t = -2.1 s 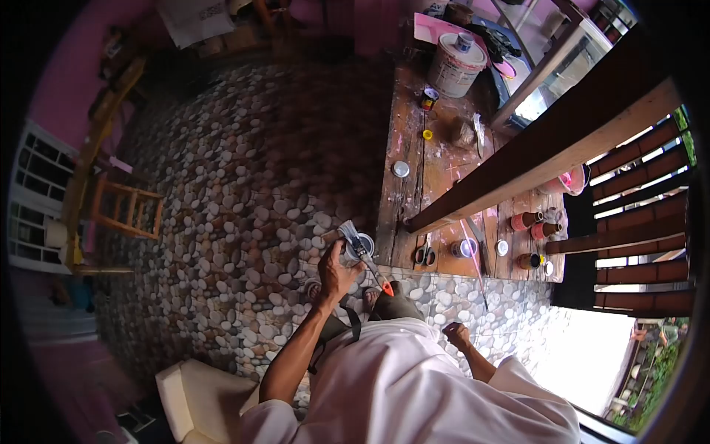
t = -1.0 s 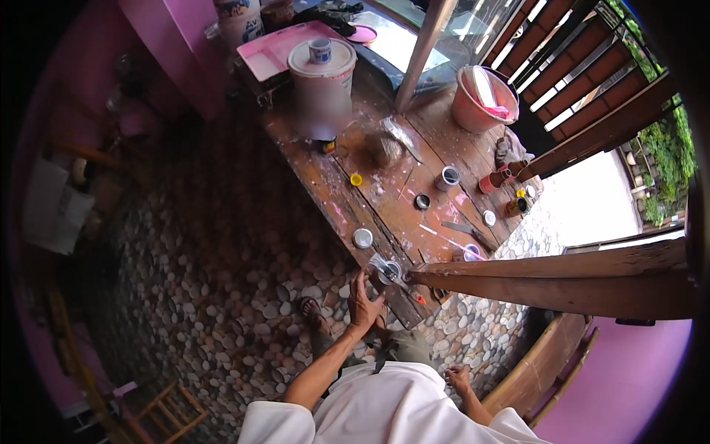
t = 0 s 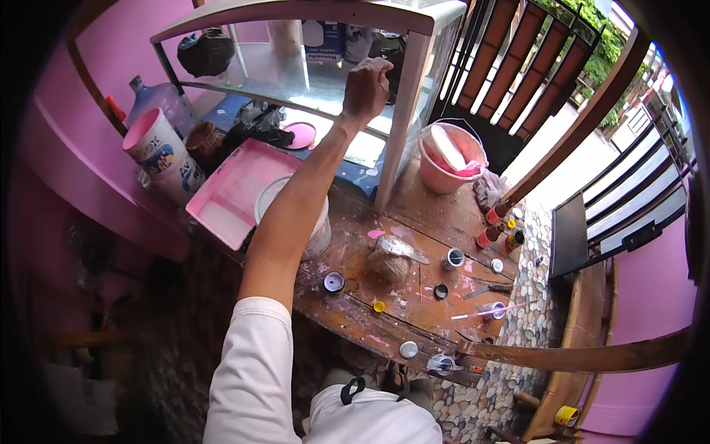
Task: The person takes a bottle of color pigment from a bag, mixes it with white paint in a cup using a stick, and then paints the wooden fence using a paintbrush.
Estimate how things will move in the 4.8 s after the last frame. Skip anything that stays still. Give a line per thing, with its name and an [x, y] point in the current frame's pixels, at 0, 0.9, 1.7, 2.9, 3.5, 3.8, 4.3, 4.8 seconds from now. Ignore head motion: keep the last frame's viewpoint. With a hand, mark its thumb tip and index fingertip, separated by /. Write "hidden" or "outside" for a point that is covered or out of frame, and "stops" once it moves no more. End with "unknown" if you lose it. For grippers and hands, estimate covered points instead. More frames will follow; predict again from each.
black plastic bag: [387, 64] [378, 76] [364, 85] [358, 295] [364, 349] [367, 364] [368, 354] [386, 337]
brown glass bottle with red label: hidden hidden hidden [373, 336] [390, 386] [384, 377] [374, 371] [361, 351]
yellow bottle cap: hidden hidden hidden [359, 312] [368, 369] [371, 361] [372, 364] [311, 356]
red plastic seal wrapper: hidden hidden hidden [364, 317] [375, 373] [376, 361] [378, 367] [323, 357]
left hand: [385, 72]/[388, 66] [379, 65]/[371, 62] [366, 76]/[369, 67] [364, 347]/[377, 328] [390, 395]/[388, 373] [392, 385]/[389, 366] [390, 381]/[389, 360] [370, 364]/[356, 329]
right hand: [441, 411]/[442, 412] [403, 411]/[402, 414] [388, 418]/[387, 421] [389, 289]/[392, 291] [395, 335]/[395, 328] [394, 374]/[397, 343] [387, 323]/[394, 324] [417, 307]/[424, 305]

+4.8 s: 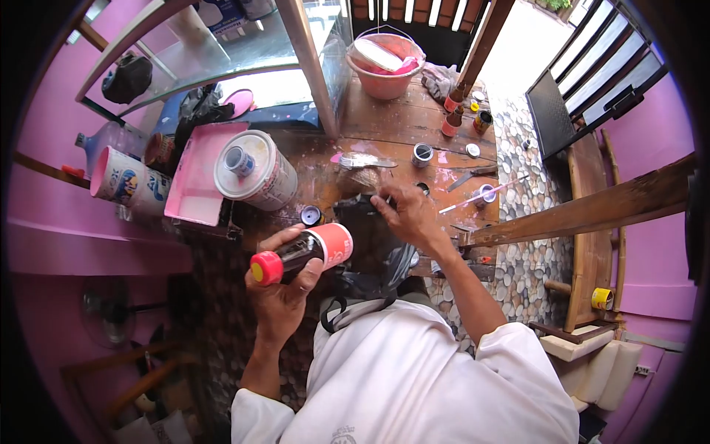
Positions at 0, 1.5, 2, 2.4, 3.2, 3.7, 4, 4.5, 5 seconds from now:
black plastic bag: [372, 246] [371, 121] stops
brown glass bottle with red label: [306, 251] [369, 254] [366, 255] hidden hidden [373, 264] [371, 256] stops
yellow bottle cap: [259, 270] hidden hidden hidden hidden [375, 259] [373, 250] stops
red plastic seal wrapper: [270, 268] hidden hidden hidden hidden [377, 261] [375, 254] stops
left hand: [319, 261]/[295, 231] [376, 257]/[372, 241] stops
right hand: [374, 200]/[383, 196] [367, 253]/[366, 243] [371, 253]/[373, 247] [371, 254]/[370, 246] [368, 251]/[368, 245] [384, 246]/[386, 243] [390, 242]/[392, 242] [375, 249]/[375, 241] [373, 246]/[375, 241]

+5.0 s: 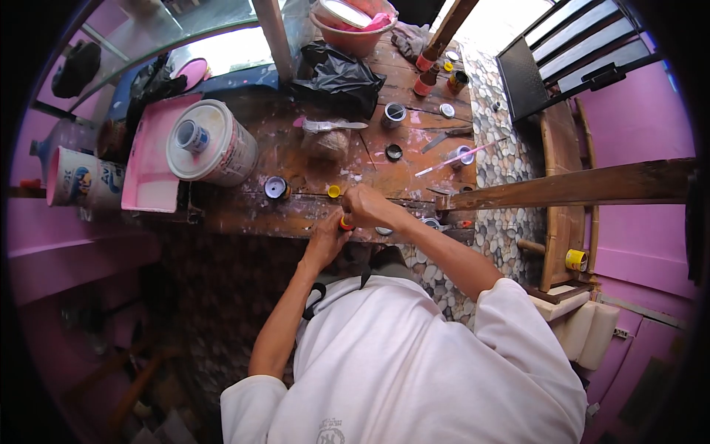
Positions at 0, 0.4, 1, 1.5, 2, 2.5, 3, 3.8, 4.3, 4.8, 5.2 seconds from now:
brown glass bottle with red label: [346, 224] [347, 226] [348, 228] [352, 221] [358, 213] [352, 213] [352, 221] [356, 215] [357, 215] stops
yellow bottle cap: [345, 222] [345, 223] [345, 224] [356, 208] [354, 186] [341, 196] [343, 216] [350, 218] [353, 218] [348, 222] [357, 221]
red plastic seal wrapper: [346, 224] [347, 222] [349, 220] [356, 213] [356, 192] [344, 197] [346, 214] [352, 214] [356, 214] [352, 219] [359, 217]
left hand: [348, 233]/[346, 212] [347, 234]/[349, 214] [348, 230]/[343, 211] [362, 235]/[351, 208] [369, 221]/[347, 201] [345, 210]/[343, 201] [347, 226]/[342, 214] [351, 224]/[350, 208] [353, 227]/[353, 207] [351, 230]/[350, 213] [362, 227]/[358, 210]
right hand: [348, 217]/[349, 211] [348, 219]/[350, 211] [347, 232]/[355, 219] [359, 224]/[354, 204] [351, 240]/[356, 202] [341, 226]/[352, 198] [342, 232]/[351, 204] [358, 222]/[358, 218] [361, 220]/[366, 219] [375, 217]/[378, 219] [371, 205]/[374, 199]

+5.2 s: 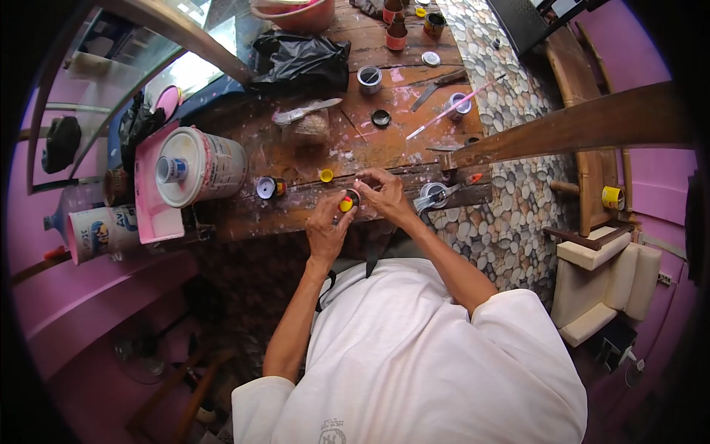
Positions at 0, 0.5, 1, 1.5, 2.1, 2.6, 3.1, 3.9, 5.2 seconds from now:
red plastic seal wrapper: [347, 201] [345, 199] [346, 197] [346, 198] [345, 198] [347, 197] [349, 190] [350, 180] [281, 183]
right hand: [358, 185]/[361, 176] [351, 202]/[351, 195] [353, 202]/[352, 192] [353, 204]/[356, 195] [356, 202]/[353, 191] [359, 202]/[356, 191] [358, 182]/[361, 177] [350, 165]/[351, 157] [278, 181]/[269, 163]

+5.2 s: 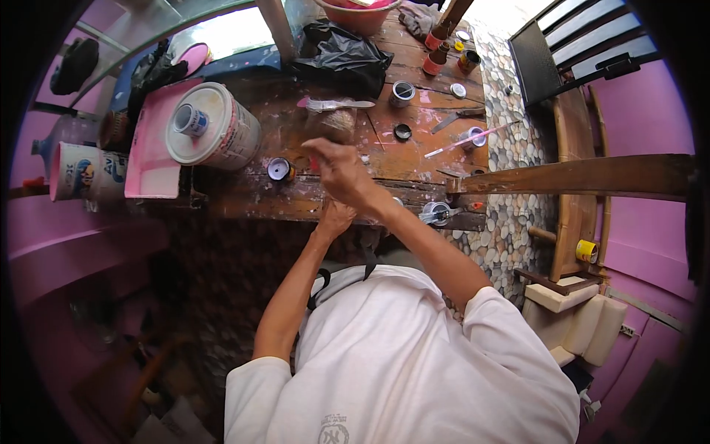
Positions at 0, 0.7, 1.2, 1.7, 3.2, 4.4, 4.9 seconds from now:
brown glass bottle with red label: hidden [360, 209] hidden hidden [341, 203] hidden [336, 209]
left hand: [365, 199]/[361, 182] [370, 213]/[363, 200] [384, 215]/[375, 197] [385, 213]/[379, 198] [355, 204]/[346, 192] [346, 215]/[347, 202] [346, 213]/[346, 195]
right hand: [312, 161]/[307, 142] [365, 208]/[371, 194] [382, 209]/[383, 202] [367, 212]/[372, 205] [366, 201]/[368, 190] [334, 216]/[340, 214] [345, 208]/[344, 204]

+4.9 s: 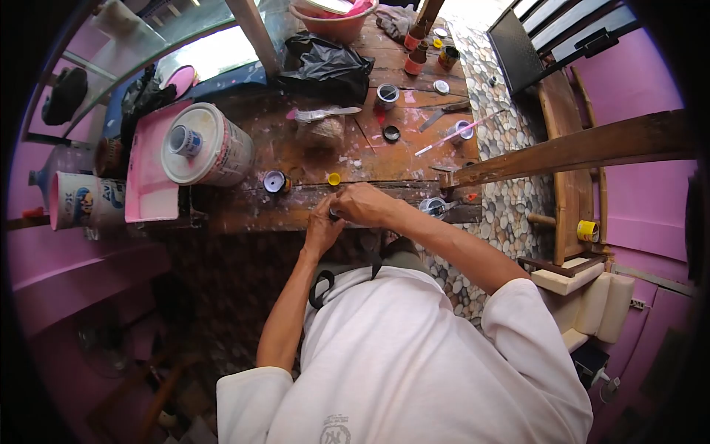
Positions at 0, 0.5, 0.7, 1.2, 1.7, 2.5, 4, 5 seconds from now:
paintbrush with orange-tipped handle: [448, 206] [448, 206] [448, 206] [448, 206] [448, 206] [461, 213] [532, 236] [530, 237]
brown glass bottle with red label: [334, 214] [334, 214] [334, 213] [335, 213] [339, 208] [375, 249] [418, 225] [423, 221]
small translucent bottle plug: [334, 211] hidden hidden hidden [367, 170] stops
left hand: [344, 217]/[342, 200] [342, 213]/[340, 199] [343, 216]/[341, 208] [344, 218]/[339, 201] [351, 218]/[343, 195] [386, 256]/[371, 235] [419, 245]/[409, 225] [424, 242]/[412, 222]
right hand: [342, 212]/[341, 208] [335, 225]/[339, 223] [335, 224]/[341, 221] [336, 208]/[335, 200] [362, 171]/[365, 174] [461, 208]/[456, 200] [513, 250]/[515, 242] [509, 251]/[511, 245]

